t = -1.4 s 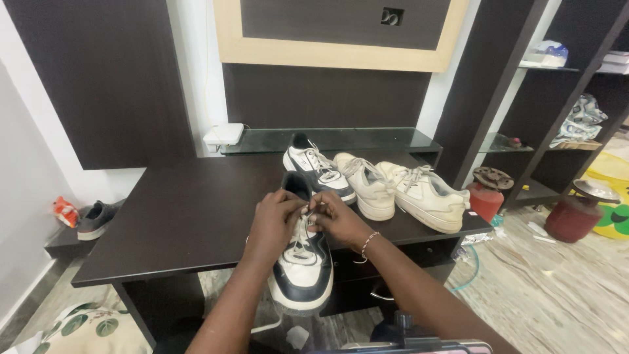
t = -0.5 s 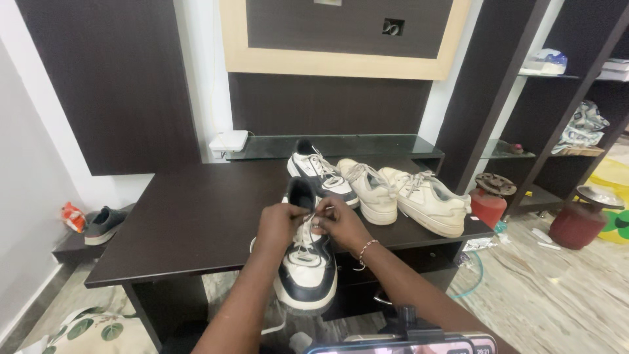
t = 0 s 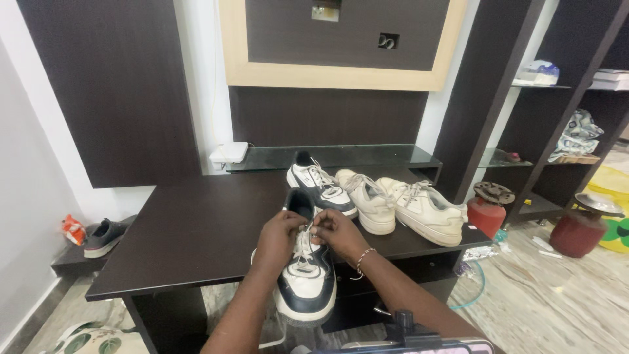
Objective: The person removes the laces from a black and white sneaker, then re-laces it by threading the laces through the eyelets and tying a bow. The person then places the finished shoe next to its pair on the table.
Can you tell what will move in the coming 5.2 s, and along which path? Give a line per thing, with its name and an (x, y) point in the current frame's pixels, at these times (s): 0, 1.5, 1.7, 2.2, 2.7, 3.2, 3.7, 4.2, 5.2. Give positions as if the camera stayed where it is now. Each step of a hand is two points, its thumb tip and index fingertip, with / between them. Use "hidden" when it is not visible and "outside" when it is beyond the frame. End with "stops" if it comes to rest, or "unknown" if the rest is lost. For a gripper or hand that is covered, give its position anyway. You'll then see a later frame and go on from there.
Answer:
left hand: (296, 229)/(305, 220) (294, 226)/(286, 211) (293, 229)/(285, 216) (300, 225)/(294, 217) (309, 236)/(298, 211) (306, 236)/(291, 215) (305, 238)/(288, 216) (305, 236)/(288, 214) (288, 232)/(286, 225)
right hand: (312, 230)/(314, 226) (308, 237)/(312, 223) (308, 236)/(312, 223) (308, 237)/(313, 225) (318, 225)/(319, 223) (324, 219)/(323, 213) (350, 215)/(349, 216) (337, 235)/(340, 216) (334, 239)/(334, 217)

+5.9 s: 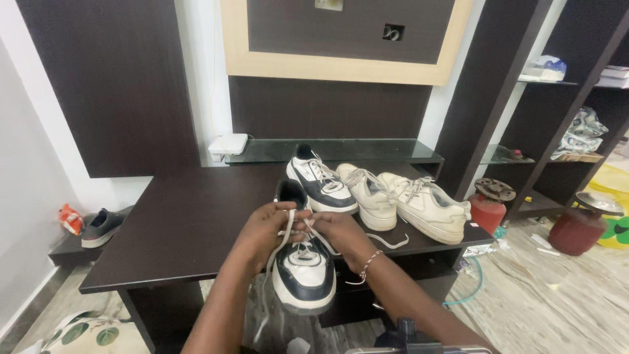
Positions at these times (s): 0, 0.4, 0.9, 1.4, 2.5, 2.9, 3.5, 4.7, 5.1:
black and white sneaker: (303, 254) (302, 253) (301, 255) (302, 256) (300, 256) (301, 256) (298, 256) (279, 243) (284, 247)
left hand: (287, 211)/(294, 206) (303, 224)/(285, 207) (299, 222)/(297, 201) (298, 228)/(294, 214) (301, 232)/(293, 220) (302, 234)/(291, 219) (300, 232)/(285, 217) (277, 217)/(268, 210) (280, 227)/(278, 219)
right hand: (312, 222)/(303, 224) (307, 218)/(300, 220) (300, 225)/(302, 208) (304, 222)/(310, 214) (317, 226)/(308, 205) (316, 211)/(325, 200) (378, 173)/(363, 169) (342, 217)/(346, 211) (296, 224)/(294, 209)

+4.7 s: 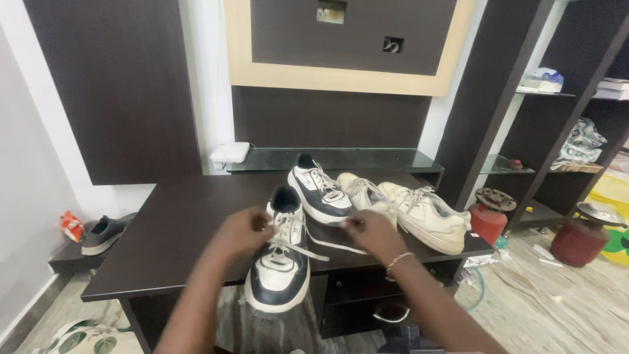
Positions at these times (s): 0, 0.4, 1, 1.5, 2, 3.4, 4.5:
left hand: (279, 228)/(270, 221) (282, 238)/(280, 230) (266, 230)/(268, 225) (242, 195)/(251, 212) (308, 235)/(306, 242) (296, 236)/(296, 217) (281, 224)/(282, 216)
right hand: (343, 228)/(346, 222) (298, 235)/(295, 220) (303, 231)/(306, 227) (319, 203)/(311, 215) (303, 217)/(296, 211) (309, 218)/(303, 217) (292, 231)/(300, 218)

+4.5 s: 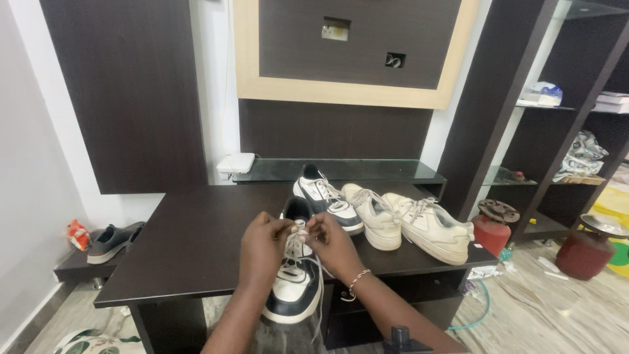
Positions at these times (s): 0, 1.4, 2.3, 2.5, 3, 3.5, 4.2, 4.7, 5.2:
left hand: (289, 232)/(290, 224) (247, 220)/(244, 219) (271, 239)/(271, 235) (279, 251)/(278, 245) (254, 241)/(252, 242) (248, 240)/(249, 243) (268, 226)/(280, 221) (298, 250)/(301, 240) (294, 243)/(295, 234)
right hand: (300, 238)/(307, 226) (338, 248)/(346, 242) (339, 258)/(331, 246) (324, 269)/(322, 259) (337, 253)/(343, 250) (342, 238)/(346, 242) (336, 216)/(326, 220) (310, 228)/(307, 227) (300, 239)/(296, 231)

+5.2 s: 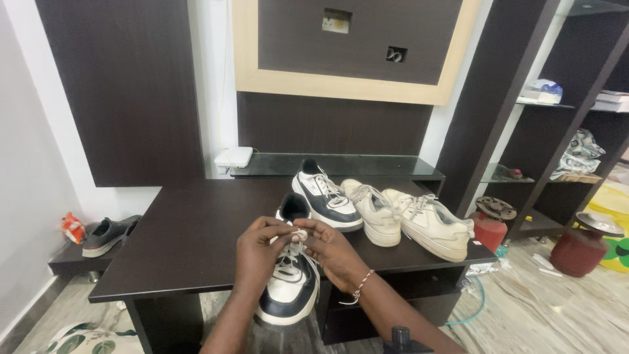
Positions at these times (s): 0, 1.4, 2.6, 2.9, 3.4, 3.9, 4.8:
left hand: (293, 238)/(294, 229) (295, 234)/(298, 222) (298, 231)/(300, 219) (292, 223)/(288, 211) (296, 230)/(294, 229) (291, 221)/(297, 229) (259, 227)/(262, 221)
right hand: (300, 234)/(295, 226) (296, 238)/(297, 229) (298, 231)/(289, 232) (295, 235)/(301, 222) (311, 230)/(311, 226) (307, 242)/(296, 220) (323, 242)/(329, 241)

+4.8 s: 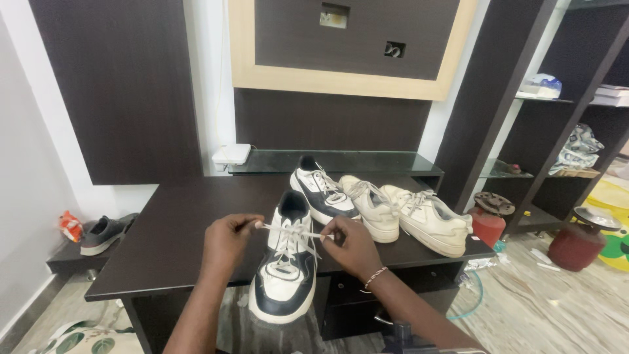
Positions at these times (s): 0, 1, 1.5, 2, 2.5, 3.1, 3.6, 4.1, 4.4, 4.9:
black and white sneaker: (285, 261) (287, 262) (276, 252) (278, 254) (269, 253) (257, 238) (253, 231) (249, 230) (242, 227) (236, 227)
left hand: (257, 224)/(260, 217) (289, 282)/(268, 236) (235, 241)/(212, 225) (252, 235)/(222, 227) (276, 248)/(237, 227) (267, 252)/(233, 227) (264, 247)/(229, 235) (270, 261)/(227, 236) (251, 256)/(211, 239) (253, 259)/(212, 247)
right hand: (322, 239)/(328, 237) (330, 248)/(319, 212) (309, 240)/(307, 221) (317, 236)/(321, 209) (296, 284)/(303, 236) (307, 261)/(313, 227) (339, 243)/(349, 208) (332, 249)/(327, 217) (335, 243)/(335, 212) (317, 242)/(321, 218)

